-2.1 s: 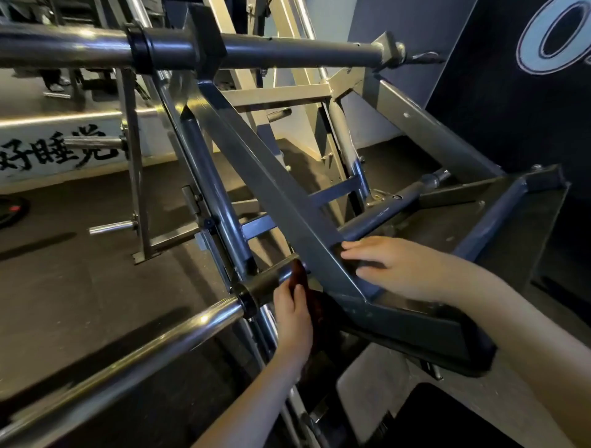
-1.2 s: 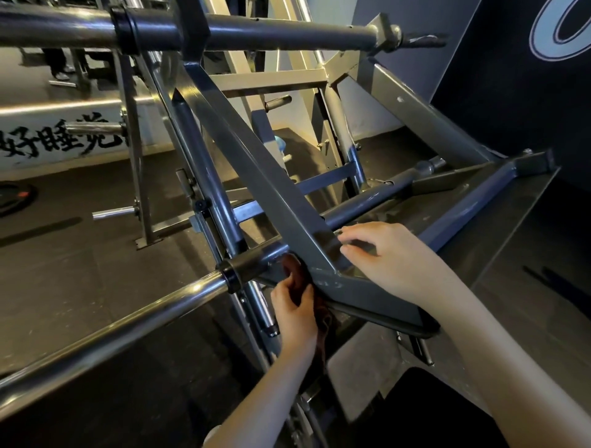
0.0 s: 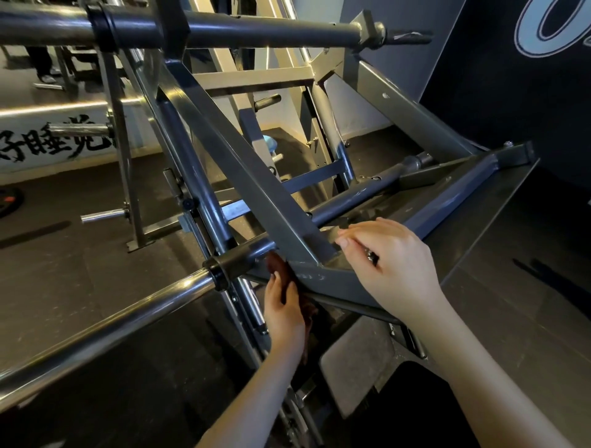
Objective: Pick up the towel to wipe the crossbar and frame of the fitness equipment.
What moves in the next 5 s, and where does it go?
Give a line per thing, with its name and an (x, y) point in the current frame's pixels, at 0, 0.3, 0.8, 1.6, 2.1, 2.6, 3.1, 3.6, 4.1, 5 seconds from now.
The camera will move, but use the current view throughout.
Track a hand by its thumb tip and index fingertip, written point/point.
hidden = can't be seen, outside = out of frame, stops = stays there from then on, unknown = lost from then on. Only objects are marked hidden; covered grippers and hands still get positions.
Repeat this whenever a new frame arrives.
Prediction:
dark red towel: (286, 279) (268, 271) (298, 278) (319, 283) (317, 282) (318, 279) (288, 271) (281, 257) (264, 268) (285, 271)
left hand: (290, 282)/(281, 269) (271, 271)/(264, 261) (303, 289)/(297, 273) (325, 297)/(318, 278) (322, 299)/(320, 289) (322, 288)/(321, 285) (297, 274)/(293, 273) (290, 262)/(287, 262) (271, 271)/(272, 268) (291, 276)/(287, 271)
right hand: (347, 235)/(340, 238) (349, 231)/(340, 232) (352, 229)/(343, 231) (355, 229)/(345, 235) (354, 228)/(342, 223) (354, 227)/(342, 223) (359, 225)/(346, 220) (358, 223)/(348, 219) (357, 224)/(348, 217) (365, 222)/(357, 216)

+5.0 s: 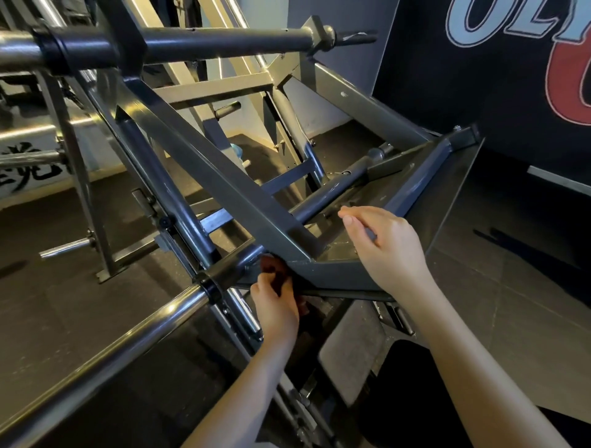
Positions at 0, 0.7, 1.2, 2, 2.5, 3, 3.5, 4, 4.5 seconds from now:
dark red towel: (277, 273) (339, 203) (385, 194) (398, 188) (391, 194) (395, 187) (403, 180) (412, 173) (420, 165)
left hand: (284, 277)/(279, 273) (349, 190)/(349, 188) (385, 190)/(383, 184) (397, 187)/(397, 174) (384, 203)/(396, 182) (390, 198)/(397, 176) (402, 187)/(403, 170) (415, 178)/(413, 163) (423, 166)/(421, 154)
right hand: (349, 214)/(341, 210) (394, 197)/(387, 187) (409, 200)/(426, 185) (412, 208)/(437, 192) stops

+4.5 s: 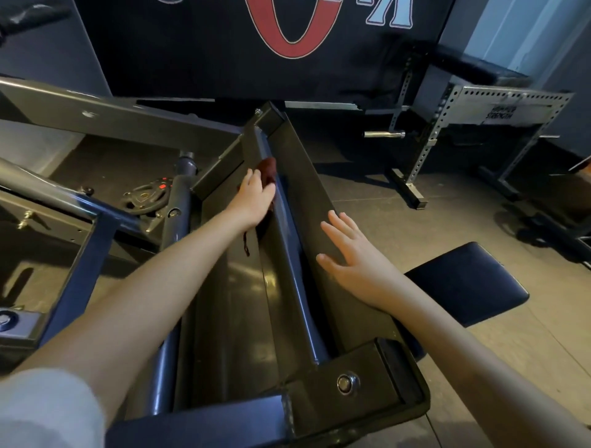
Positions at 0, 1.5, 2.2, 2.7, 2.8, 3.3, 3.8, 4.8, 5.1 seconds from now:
dark red towel: (267, 178) (261, 167) (269, 191) (268, 179) (269, 180) (279, 180) (279, 191) (285, 205) (282, 213)
left hand: (274, 181)/(257, 165) (264, 165)/(255, 158) (273, 193)/(260, 177) (272, 181)/(262, 168) (271, 182)/(258, 165) (281, 184)/(268, 164) (284, 197)/(267, 173) (286, 214)/(273, 181) (278, 184)/(276, 176)

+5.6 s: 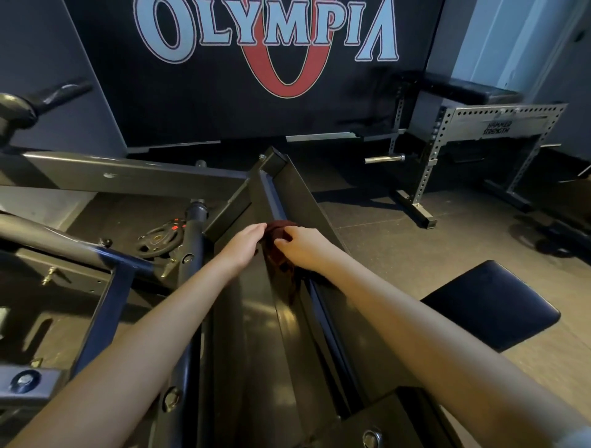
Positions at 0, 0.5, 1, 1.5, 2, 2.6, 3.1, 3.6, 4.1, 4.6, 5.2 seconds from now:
dark red towel: (278, 242) (284, 234) (274, 212) (271, 204) (270, 202) (284, 234) (292, 257) (301, 283) (303, 290) (296, 271) (279, 224)
right hand: (275, 238)/(276, 238) (286, 234)/(289, 228) (280, 219)/(279, 218) (276, 205)/(276, 209) (274, 199)/(276, 205) (286, 234)/(287, 238) (292, 256)/(296, 263) (305, 289)/(301, 289) (306, 300)/(302, 298) (298, 273)/(296, 274) (278, 214)/(281, 218)

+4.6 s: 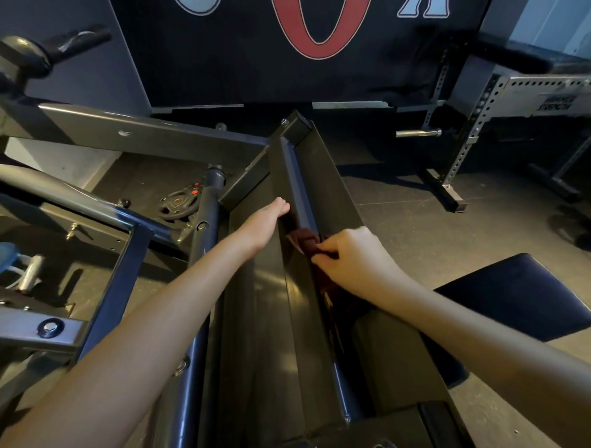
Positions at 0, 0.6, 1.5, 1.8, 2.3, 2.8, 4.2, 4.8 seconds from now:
dark red towel: (312, 251) (297, 198) (298, 199) (305, 214) (316, 258) (323, 279) (222, 247) (209, 263)
left hand: (280, 197)/(291, 201) (276, 198)/(285, 204) (277, 200)/(288, 204) (277, 200)/(287, 204) (280, 199)/(285, 201) (279, 199)/(292, 202) (176, 287)/(185, 276) (198, 298)/(198, 268)
right hand: (314, 254)/(311, 255) (297, 187)/(300, 192) (300, 191)/(302, 197) (305, 207)/(308, 212) (317, 259)/(316, 261) (317, 270)/(316, 268) (207, 236)/(215, 236) (204, 255)/(204, 246)

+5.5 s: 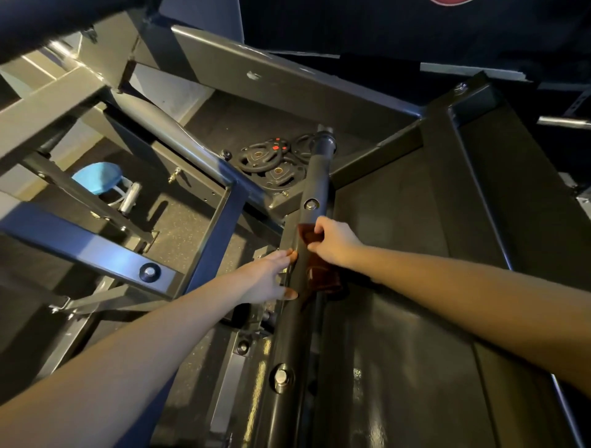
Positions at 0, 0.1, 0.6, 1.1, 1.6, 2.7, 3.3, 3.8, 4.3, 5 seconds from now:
dark red towel: (316, 259) (316, 251) (316, 250) (312, 272) (318, 288) (315, 314) (317, 329) (315, 340) (308, 364) (315, 324)
right hand: (309, 243)/(311, 235) (310, 232)/(312, 227) (312, 242)/(314, 224) (305, 242)/(305, 240) (311, 265)/(315, 258) (304, 296)/(310, 284) (306, 313)/(314, 300) (303, 323)/(310, 312) (296, 341)/(303, 330) (304, 303)/(309, 292)

